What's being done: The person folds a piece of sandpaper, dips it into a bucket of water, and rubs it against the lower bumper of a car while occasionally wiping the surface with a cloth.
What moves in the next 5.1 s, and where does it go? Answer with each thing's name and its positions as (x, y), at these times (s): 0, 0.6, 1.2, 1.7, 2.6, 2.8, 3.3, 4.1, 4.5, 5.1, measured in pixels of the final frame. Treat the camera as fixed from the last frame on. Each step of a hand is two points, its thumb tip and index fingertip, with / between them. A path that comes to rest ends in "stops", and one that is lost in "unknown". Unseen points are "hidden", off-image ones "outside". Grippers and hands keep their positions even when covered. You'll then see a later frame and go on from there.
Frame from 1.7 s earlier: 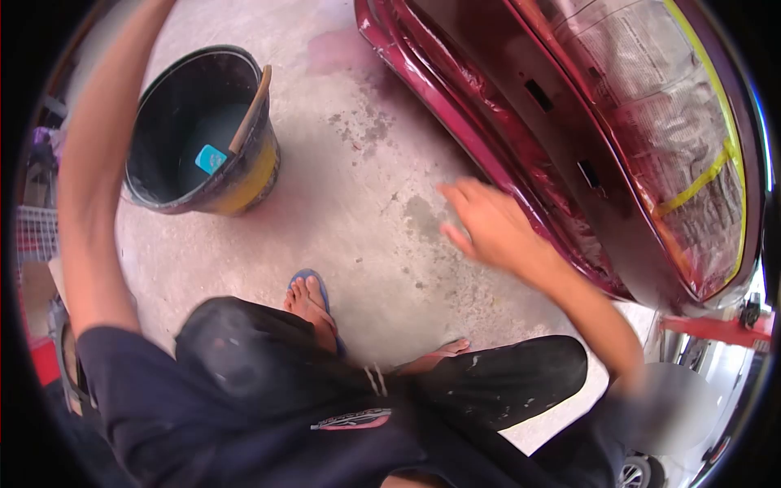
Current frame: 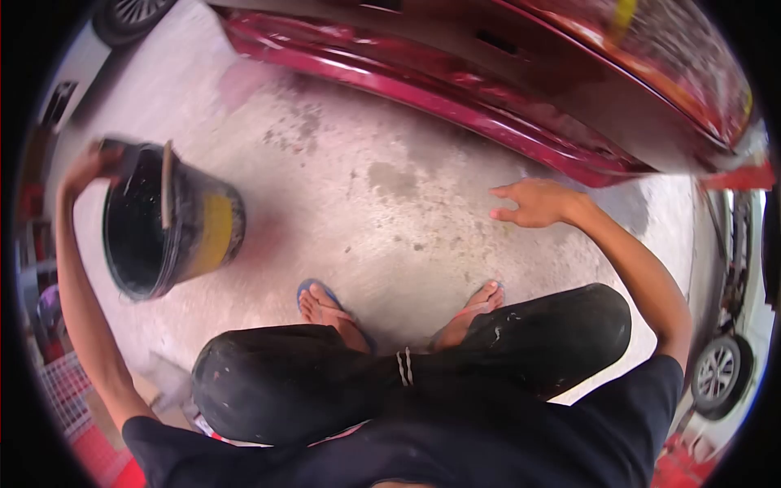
gray folded sandpaper: (118, 157) (376, 84) (321, 62) (385, 83) (327, 59) (388, 84) (323, 56) (340, 63) (358, 68) (326, 56)
left hand: (118, 145)/(119, 153) (372, 117)/(368, 79) (329, 82)/(314, 56) (385, 114)/(375, 76) (338, 91)/(316, 57) (391, 115)/(379, 74) (329, 78)/(312, 49) (348, 87)/(331, 57) (360, 90)/(347, 58) (328, 76)/(317, 45)
right hand: (493, 216)/(496, 194) (475, 341)/(447, 286) (467, 284)/(445, 244) (472, 282)/(447, 241) (461, 259)/(447, 227) (450, 249)/(434, 221) (470, 260)/(453, 230) (476, 264)/(463, 238) (481, 258)/(473, 234) (479, 249)/(474, 231)

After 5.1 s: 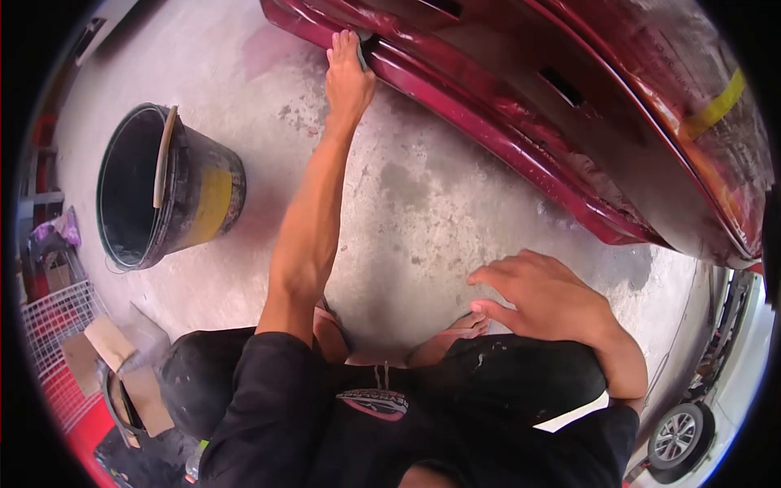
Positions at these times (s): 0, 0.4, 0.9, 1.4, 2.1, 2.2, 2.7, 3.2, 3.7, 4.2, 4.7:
gray folded sandpaper: (362, 43) (342, 36) (353, 42) (403, 73) (327, 29) (371, 55) (361, 47) (345, 41) (445, 104) (398, 68) (375, 59)
left hand: (359, 64)/(355, 28) (348, 59)/(338, 30) (360, 65)/(347, 35) (386, 93)/(385, 55) (334, 53)/(320, 25) (363, 75)/(353, 44) (361, 68)/(348, 37) (349, 65)/(332, 35) (425, 131)/(429, 88) (387, 100)/(393, 61) (374, 97)/(377, 55)
right hand: (478, 308)/(478, 282) (479, 301)/(481, 278) (487, 286)/(491, 268) (469, 268)/(471, 247) (476, 275)/(479, 253) (473, 264)/(474, 242) (471, 287)/(472, 264) (469, 295)/(472, 274) (460, 301)/(467, 280) (470, 315)/(485, 297) (478, 314)/(494, 299)

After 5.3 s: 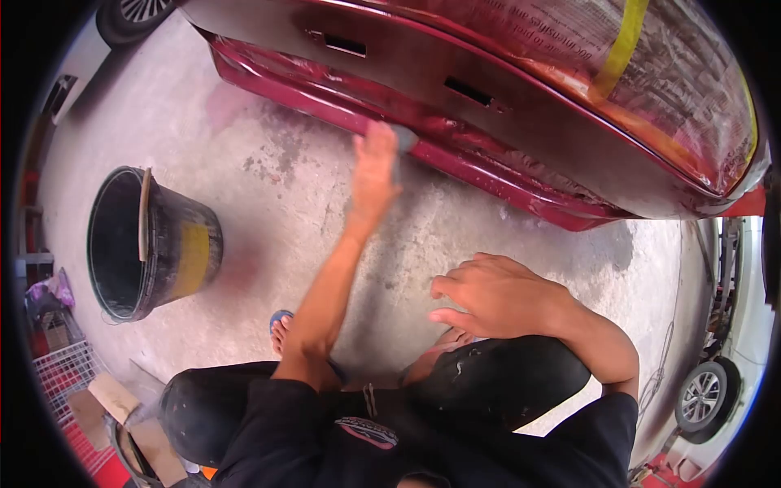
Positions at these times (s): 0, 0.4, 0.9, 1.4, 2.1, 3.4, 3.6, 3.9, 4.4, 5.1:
gray folded sandpaper: (403, 138) (384, 128) (369, 120) (407, 143) (403, 142) (410, 148) (327, 105) (354, 116) (334, 107) (321, 104)
left hand: (386, 171)/(390, 128) (373, 157)/(363, 116) (387, 141)/(358, 111) (426, 164)/(395, 135) (422, 164)/(390, 132) (427, 160)/(387, 132) (363, 121)/(324, 109) (379, 127)/(337, 107) (364, 117)/(322, 104) (356, 114)/(313, 107)
right hand: (441, 321)/(448, 299) (438, 330)/(447, 305) (439, 341)/(436, 310) (432, 326)/(426, 293) (425, 317)/(416, 283) (431, 317)/(425, 281) (446, 330)/(440, 296) (432, 318)/(425, 284) (439, 319)/(434, 286) (444, 320)/(442, 289)

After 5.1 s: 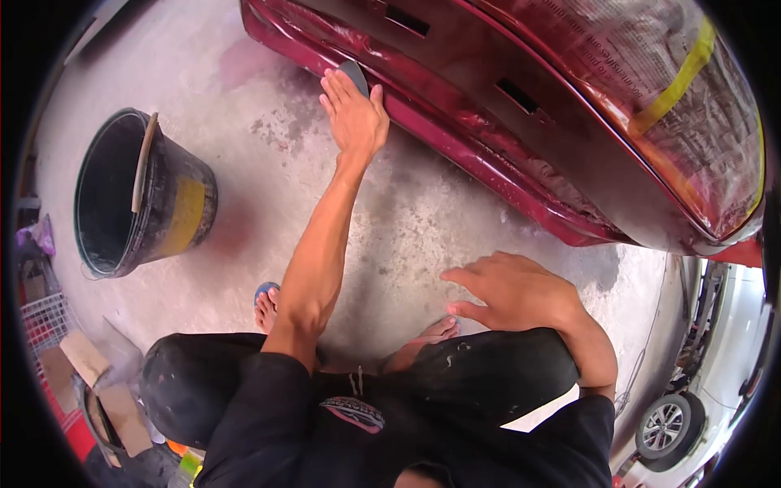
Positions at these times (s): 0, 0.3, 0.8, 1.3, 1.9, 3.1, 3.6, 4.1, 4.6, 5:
gray folded sandpaper: (353, 76) (401, 104) (336, 61) (354, 73) (415, 111) (415, 116) (412, 111) (345, 72) (314, 53) (317, 52)
left hand: (388, 93)/(343, 78) (426, 122)/(386, 93) (360, 66)/(320, 57) (383, 81)/(339, 67) (437, 123)/(392, 95) (409, 130)/(401, 96) (408, 136)/(401, 102) (348, 91)/(334, 67) (322, 70)/(304, 54) (328, 68)/(311, 53)
right hand: (454, 312)/(452, 281) (442, 294)/(439, 263) (446, 295)/(446, 264) (438, 290)/(440, 259) (428, 279)/(428, 249) (427, 272)/(427, 240) (438, 273)/(438, 243) (455, 288)/(456, 261) (458, 279)/(459, 252) (453, 278)/(455, 251)

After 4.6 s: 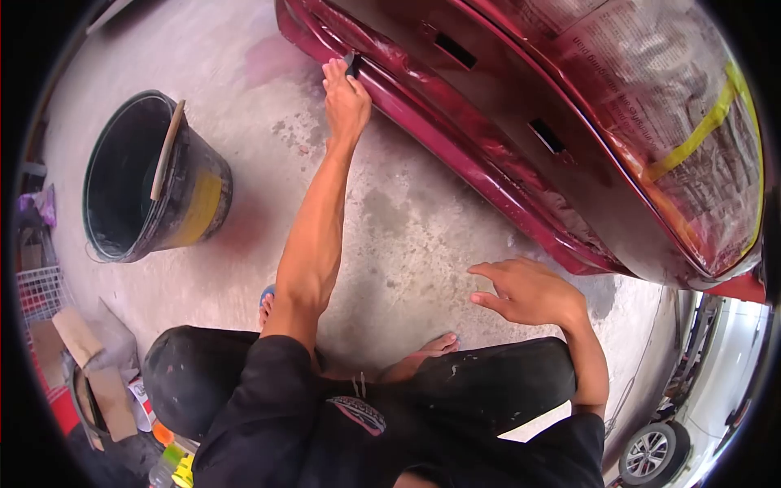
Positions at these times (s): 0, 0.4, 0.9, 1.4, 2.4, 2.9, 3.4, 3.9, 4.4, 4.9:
gray folded sandpaper: (350, 63) (352, 62) (349, 62) (401, 101) (449, 147) (414, 113) (372, 82) (374, 84) (388, 91) (393, 94)
left hand: (356, 81)/(339, 63) (362, 81)/(346, 63) (357, 80)/(341, 59) (403, 122)/(392, 91) (437, 169)/(444, 137) (407, 135)/(406, 104) (372, 100)/(361, 74) (372, 99)/(366, 78) (388, 108)/(383, 86) (387, 116)/(386, 92)
right hand: (474, 300)/(475, 274) (469, 299)/(471, 273) (469, 296)/(469, 271) (465, 293)/(466, 267) (458, 299)/(459, 272) (464, 303)/(465, 274) (498, 332)/(496, 304) outside outside outside/(544, 442)

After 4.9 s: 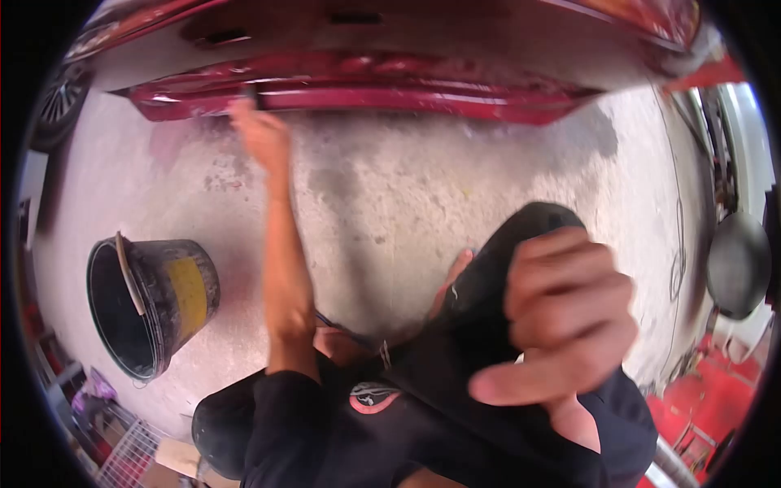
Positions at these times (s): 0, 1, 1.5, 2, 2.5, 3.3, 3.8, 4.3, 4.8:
gray folded sandpaper: (250, 94) (245, 97) (185, 106) (184, 102) (209, 100) (224, 97) (214, 101) (246, 98) (281, 94)
left hand: (260, 113)/(243, 98) (255, 114)/(239, 100) (194, 110)/(178, 111) (193, 109)/(180, 108) (221, 112)/(202, 105) (228, 110)/(209, 101) (222, 111)/(205, 103) (257, 116)/(238, 101) (275, 117)/(255, 94)
right hand: (565, 460)/(482, 387) (390, 311)/(363, 274) (400, 284)/(381, 249) (411, 277)/(397, 243) (403, 300)/(380, 262) (413, 298)/(393, 259) (434, 288)/(413, 245) (406, 275)/(385, 236) (404, 274)/(385, 234)

